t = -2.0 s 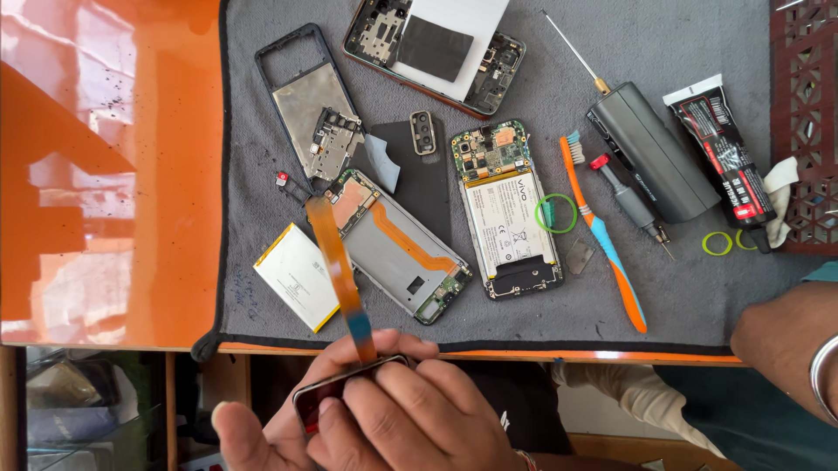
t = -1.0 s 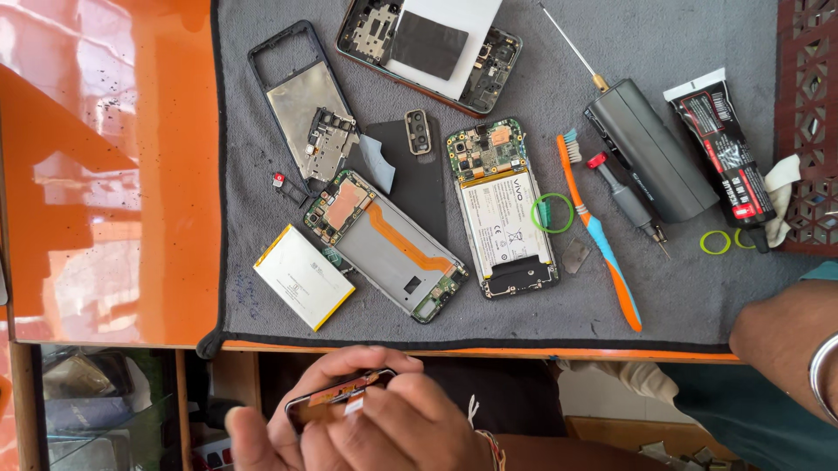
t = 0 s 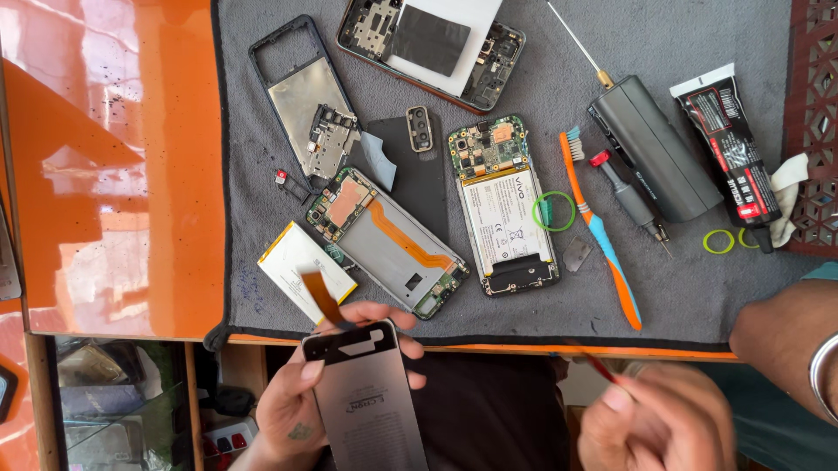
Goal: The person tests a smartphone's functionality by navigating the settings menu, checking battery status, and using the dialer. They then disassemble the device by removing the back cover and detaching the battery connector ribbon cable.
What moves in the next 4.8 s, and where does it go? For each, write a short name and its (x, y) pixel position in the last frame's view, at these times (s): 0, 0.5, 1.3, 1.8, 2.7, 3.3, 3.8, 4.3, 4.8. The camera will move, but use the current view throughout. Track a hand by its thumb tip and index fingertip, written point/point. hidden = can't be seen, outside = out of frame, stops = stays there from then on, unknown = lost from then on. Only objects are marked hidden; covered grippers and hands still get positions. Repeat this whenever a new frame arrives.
replacement phone screen with orange flex cable: (367, 406) (382, 404) (364, 423) (368, 421) (365, 408) (396, 402) (387, 400) (391, 404) (384, 412)
red protective film strip: (596, 364) (557, 354) (557, 371) stops
small blue adhesive liner: hidden (393, 311) (364, 301) (369, 282) (358, 313) (408, 277) (395, 274) (408, 280) (395, 306)
left hand: (313, 357)/(385, 309) (344, 336)/(412, 308) (311, 382)/(371, 344) (306, 372)/(372, 329) (299, 337)/(378, 321) (348, 328)/(422, 315) (336, 325)/(410, 310) (342, 325)/(416, 312) (339, 344)/(403, 320)
right hand: (621, 392)/(638, 386) (517, 360)/(536, 359) (377, 371)/(361, 330) (388, 360)/(380, 335) (426, 394)/(439, 384) (564, 370)/(572, 369) (567, 353)/(575, 344) (574, 355)/(582, 333) (407, 372)/(417, 310)

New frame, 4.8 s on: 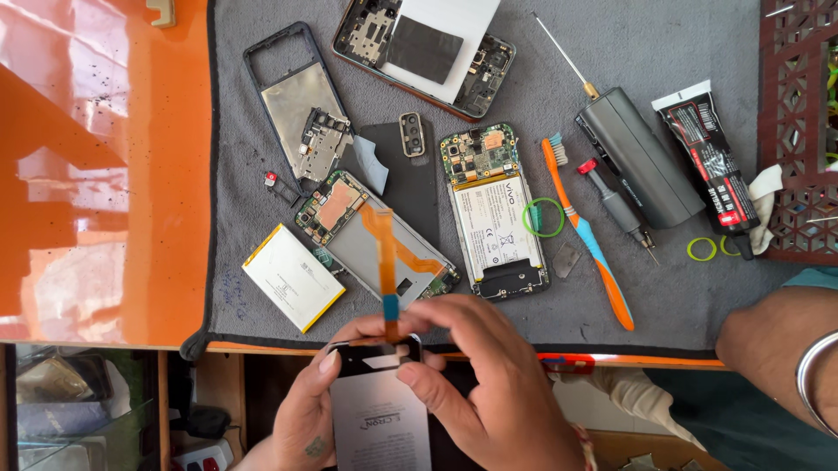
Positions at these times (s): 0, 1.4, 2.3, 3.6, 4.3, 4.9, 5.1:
replacement phone screen with orange flex cable: (378, 412) (389, 436) (387, 434) (403, 433) (383, 434) (287, 461) outside
small blue adhesive liner: (390, 307) (393, 356) hidden (553, 365) stops
left hand: (332, 346)/(396, 323) (393, 378)/(381, 362) (399, 404)/(385, 386) (398, 390)/(393, 373) (364, 367)/(365, 355) (260, 436)/(369, 425) (304, 465)/(334, 438)
right hand: (403, 369)/(414, 309) (389, 384)/(391, 333) (386, 395)/(398, 373) (558, 379)/(579, 360) (559, 387)/(561, 373) (385, 458)/(371, 413) (345, 432)/(363, 401)

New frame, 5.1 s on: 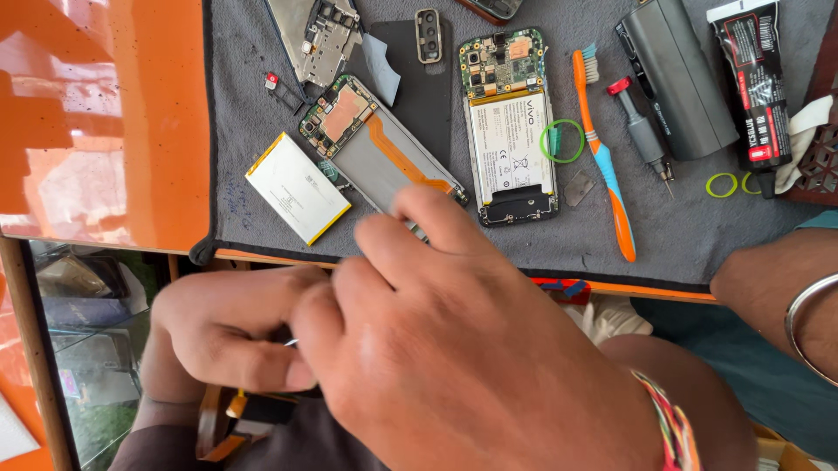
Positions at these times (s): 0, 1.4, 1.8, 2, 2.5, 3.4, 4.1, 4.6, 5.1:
replacement phone screen with orange flex cable: (268, 403) (247, 212) (213, 212) (209, 228) (192, 205) (277, 198) (263, 207) (221, 168) (222, 141)
left hand: (296, 375)/(328, 352) (223, 278)/(295, 204) (217, 301)/(267, 199) (220, 312)/(270, 208) (239, 335)/(289, 210) (297, 287)/(336, 252) (200, 227)/(263, 197) (158, 182)/(220, 152) (209, 247)/(246, 173)
right hand: (340, 340)/(359, 309) (283, 393)/(301, 365) (302, 394)/(303, 363) (311, 393)/(314, 373) (316, 370)/(344, 388) (359, 355)/(343, 330) (313, 321)/(289, 334) (285, 236)/(315, 174) (203, 199)/(206, 187)

